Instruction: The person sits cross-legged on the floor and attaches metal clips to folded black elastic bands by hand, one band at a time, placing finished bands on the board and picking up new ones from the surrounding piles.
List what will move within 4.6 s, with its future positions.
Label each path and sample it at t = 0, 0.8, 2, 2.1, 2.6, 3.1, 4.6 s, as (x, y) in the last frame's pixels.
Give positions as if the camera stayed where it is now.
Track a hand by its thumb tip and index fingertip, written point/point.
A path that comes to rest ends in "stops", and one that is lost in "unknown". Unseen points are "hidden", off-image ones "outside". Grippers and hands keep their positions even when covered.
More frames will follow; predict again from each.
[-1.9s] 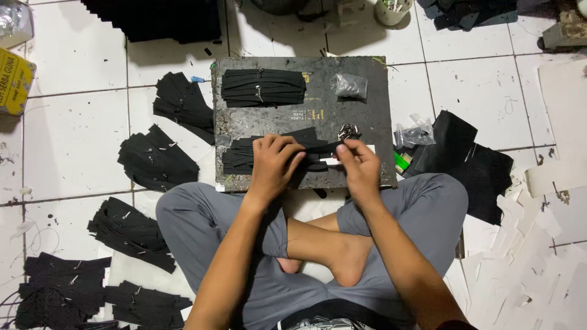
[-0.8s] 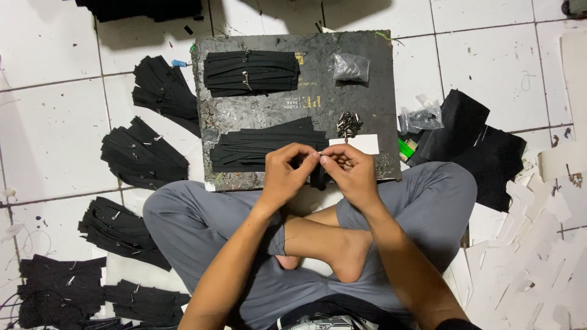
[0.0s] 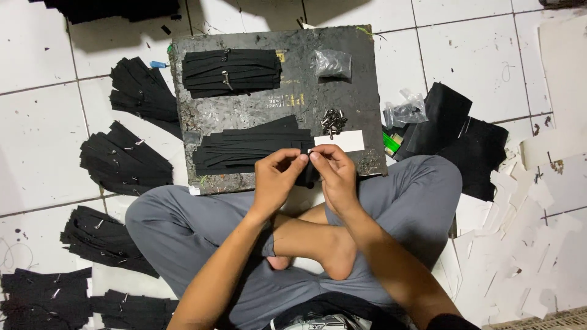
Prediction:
small metal zipper slider: hidden (321, 127) (312, 159) (311, 160) (311, 160) (309, 156) (309, 156)
right hand: (313, 154)/(312, 150) (324, 133)/(327, 129) (314, 165)/(314, 159) (315, 167)/(314, 161) (317, 167)/(315, 160) (314, 160)/(314, 154) (314, 163)/(315, 155)

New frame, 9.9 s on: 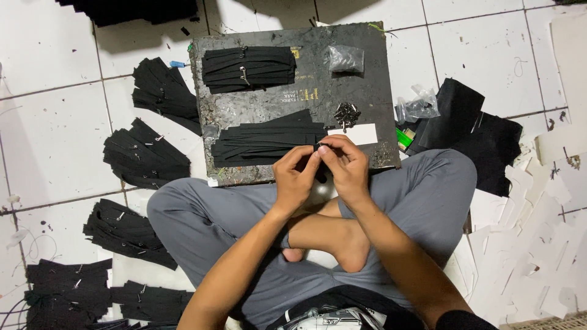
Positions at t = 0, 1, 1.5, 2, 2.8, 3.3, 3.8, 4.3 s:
black fabric zipper strip: (320, 167) (321, 164) (321, 167) (320, 167) (320, 160) (312, 152) (314, 152) (308, 154)
small metal zipper slider: hidden (318, 142) hidden hidden hidden (307, 148) (309, 148) hidden
left hand: (316, 153)/(320, 153) (316, 152)/(318, 150) (318, 153)/(322, 153) (316, 153)/(320, 152) (312, 151)/(317, 148) (297, 143)/(299, 141) (301, 145)/(303, 144) (288, 140)/(292, 140)
right hand: (321, 148)/(320, 145) (326, 147)/(325, 145) (320, 148)/(321, 145) (321, 148)/(321, 145) (323, 148)/(323, 146) (320, 157)/(320, 140) (317, 158)/(317, 137) (315, 158)/(317, 155)

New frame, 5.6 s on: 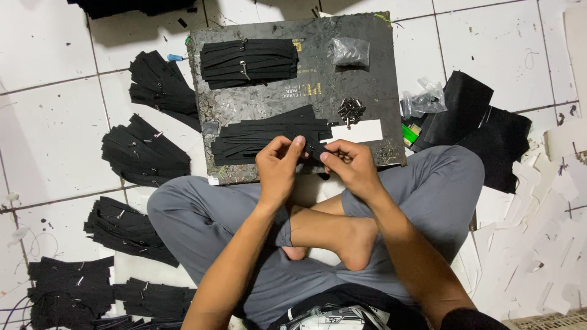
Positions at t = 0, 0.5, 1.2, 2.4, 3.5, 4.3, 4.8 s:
black fabric zipper strip: (312, 153) (308, 147) (280, 126) hidden hidden hidden hidden
left hand: (302, 140)/(303, 150) (293, 137)/(294, 148) (242, 121)/(240, 124) (260, 117)/(262, 110) (249, 131)/(249, 126) (275, 145)/(276, 136) (291, 142)/(294, 135)
right hand: (323, 155)/(320, 156) (322, 157)/(317, 152) (326, 125)/(324, 111) (377, 119)/(379, 118) (378, 125)/(385, 126) (376, 122)/(383, 125) (370, 121)/(371, 121)

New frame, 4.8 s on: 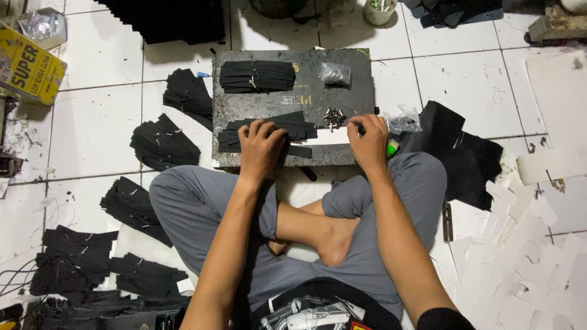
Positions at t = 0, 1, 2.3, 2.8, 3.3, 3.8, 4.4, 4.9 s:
black fabric zipper strip: (288, 150) (290, 149) (300, 154) (316, 152) (313, 153) (312, 155) (316, 153) (311, 151)
left hand: (284, 139)/(285, 131) (288, 126)/(289, 125) (290, 146)/(293, 145) (312, 144)/(311, 137) (308, 140)/(313, 143) (304, 143)/(310, 148) (314, 142)/(313, 139) (305, 139)/(306, 137)
right hand: (351, 126)/(352, 125) (332, 133)/(332, 131) (308, 142)/(310, 133) (322, 142)/(323, 141) (315, 143)/(315, 140) (313, 136)/(310, 136) (317, 135)/(316, 136) (320, 123)/(320, 120)

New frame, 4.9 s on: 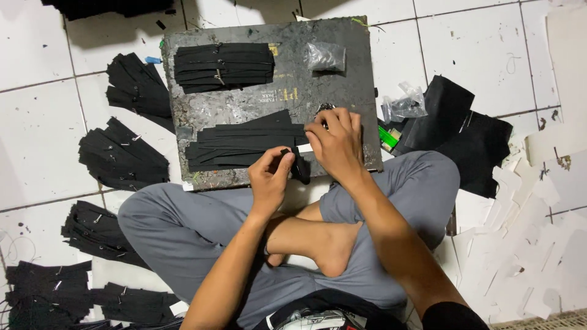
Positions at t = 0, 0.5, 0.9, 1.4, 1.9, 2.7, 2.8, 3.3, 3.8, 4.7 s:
black fabric zipper strip: (298, 165) (297, 169) (289, 177) (291, 179) (295, 175) (302, 174) stops
small metal zipper slider: hidden (312, 135) (334, 135) (330, 150) (322, 155) (314, 162) stops
left hand: (291, 155)/(292, 153) (290, 156)/(291, 155) (285, 158)/(287, 154) (288, 161)/(291, 157) (292, 163)/(293, 160) (301, 171)/(300, 166) stops
right hand: (308, 132)/(308, 129) (313, 136)/(312, 134) (339, 139)/(338, 131) (335, 156)/(331, 142) (325, 157)/(323, 146) (320, 159)/(319, 152) (317, 161)/(316, 153) (314, 164)/(315, 157) stops

